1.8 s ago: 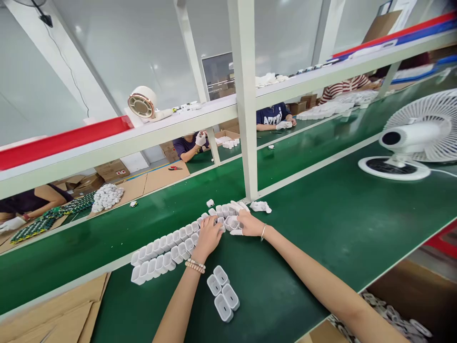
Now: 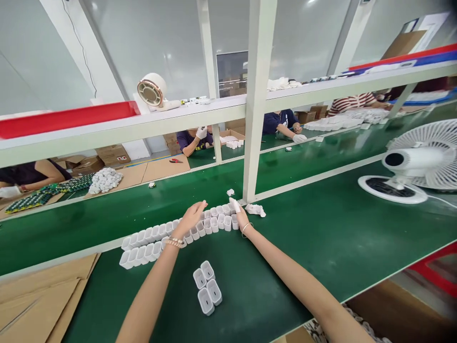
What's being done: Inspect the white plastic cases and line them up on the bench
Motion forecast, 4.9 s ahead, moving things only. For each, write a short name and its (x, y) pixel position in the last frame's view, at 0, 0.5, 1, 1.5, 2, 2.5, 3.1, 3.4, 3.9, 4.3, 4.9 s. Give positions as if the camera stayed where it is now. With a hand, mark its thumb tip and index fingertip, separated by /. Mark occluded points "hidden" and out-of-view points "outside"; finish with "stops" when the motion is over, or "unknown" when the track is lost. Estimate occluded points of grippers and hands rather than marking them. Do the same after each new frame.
single white plastic case: (206, 301) (206, 301) (197, 313) (148, 321) (158, 320) (160, 324) (163, 324) (164, 324) (163, 319) (162, 307) (167, 280)
white plug insert with circuit board: (231, 191) (215, 203) (184, 225) (98, 287) (144, 304) (148, 310) (151, 314) (151, 312) (142, 309) (149, 300) (154, 270)
left hand: (204, 202)/(208, 206) (199, 318)/(194, 290) (198, 326)/(200, 327) (159, 299)/(149, 295) (168, 298)/(158, 295) (168, 299)/(159, 297) (169, 302)/(163, 300) (171, 301)/(165, 299) (168, 302)/(165, 295) (168, 299)/(158, 288) (181, 276)/(164, 259)

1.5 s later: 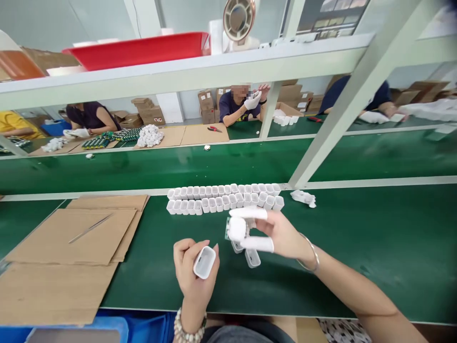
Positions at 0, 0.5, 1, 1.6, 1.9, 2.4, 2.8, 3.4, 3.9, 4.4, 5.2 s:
single white plastic case: (205, 262) (214, 265) (214, 267) (218, 269) (219, 269) (216, 265) (211, 254) (219, 235) (224, 244) (225, 247) (233, 204)
white plug insert with circuit board: (236, 229) (231, 254) (231, 259) (233, 264) (233, 262) (226, 257) (221, 249) (232, 226) (232, 233) (231, 235) hidden
left hand: (213, 249)/(208, 243) (221, 251)/(217, 246) (220, 252)/(217, 248) (222, 254)/(222, 252) (223, 254)/(223, 251) (220, 253)/(221, 248) (216, 250)/(208, 239) (232, 236)/(217, 217) (238, 250)/(219, 209) (238, 256)/(221, 212) (208, 226)/(206, 200)
right hand: (244, 245)/(233, 214) (241, 273)/(231, 255) (243, 276)/(229, 261) (244, 280)/(231, 274) (245, 279)/(231, 272) (239, 284)/(223, 250) (226, 273)/(217, 241) (235, 232)/(225, 219) (230, 236)/(222, 230) (225, 238)/(220, 232) (232, 212)/(227, 211)

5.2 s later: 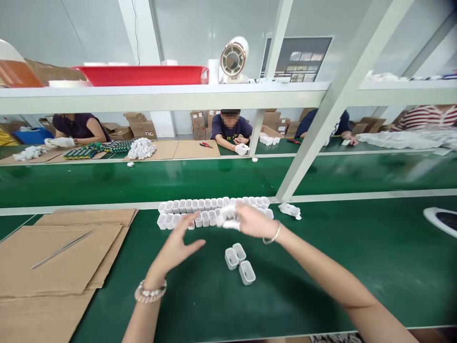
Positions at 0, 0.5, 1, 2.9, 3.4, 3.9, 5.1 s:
single white plastic case: (228, 215) (240, 190) (324, 188) stops
left hand: (203, 239)/(201, 211) (150, 213)/(151, 211) (176, 228)/(161, 216) (212, 231)/(216, 227) (212, 228)/(215, 224) (213, 230)/(216, 226) (160, 207)/(158, 205)
right hand: (226, 223)/(221, 222) (238, 188)/(238, 183) (265, 225)/(271, 218) (273, 208)/(276, 202) (266, 210)/(267, 204) (270, 202)/(271, 195) (256, 210)/(261, 196)

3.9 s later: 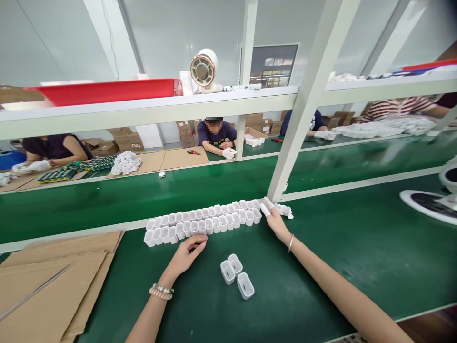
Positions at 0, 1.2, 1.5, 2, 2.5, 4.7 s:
left hand: (206, 244)/(210, 238) (149, 226)/(147, 223) (142, 228)/(146, 228) (166, 227)/(177, 241) (185, 236)/(194, 248) outside
right hand: (262, 205)/(263, 197) (249, 215)/(253, 200) (246, 221)/(251, 201) (244, 225)/(250, 200) (245, 222)/(254, 198) outside

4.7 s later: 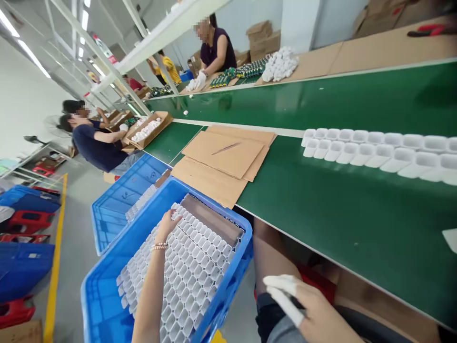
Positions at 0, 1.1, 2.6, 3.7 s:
short row of white plastic cases: (200, 229) (197, 226) (198, 220) (182, 212)
left hand: (185, 215)/(179, 211) (187, 214)/(178, 199) (190, 212)/(183, 201) (178, 206)/(165, 188)
right hand: (278, 297)/(263, 285) (224, 256)/(211, 254) (221, 249)/(207, 243) (203, 225)/(202, 227)

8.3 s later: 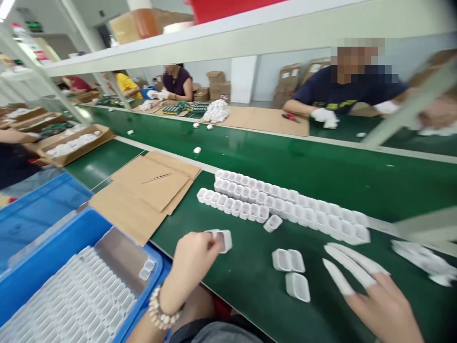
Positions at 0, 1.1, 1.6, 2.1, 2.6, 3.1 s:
pair of white plastic cases: (220, 240) (293, 232) (293, 232) (293, 232) (293, 232) hidden
three white plastic cases: (147, 270) hidden (145, 272) (122, 288) (422, 305) (379, 272)
left hand: (218, 238)/(209, 258) (165, 256)/(164, 262) (149, 269)/(150, 262) (128, 293)/(125, 283) (383, 284)/(356, 272) (321, 233)/(304, 232)

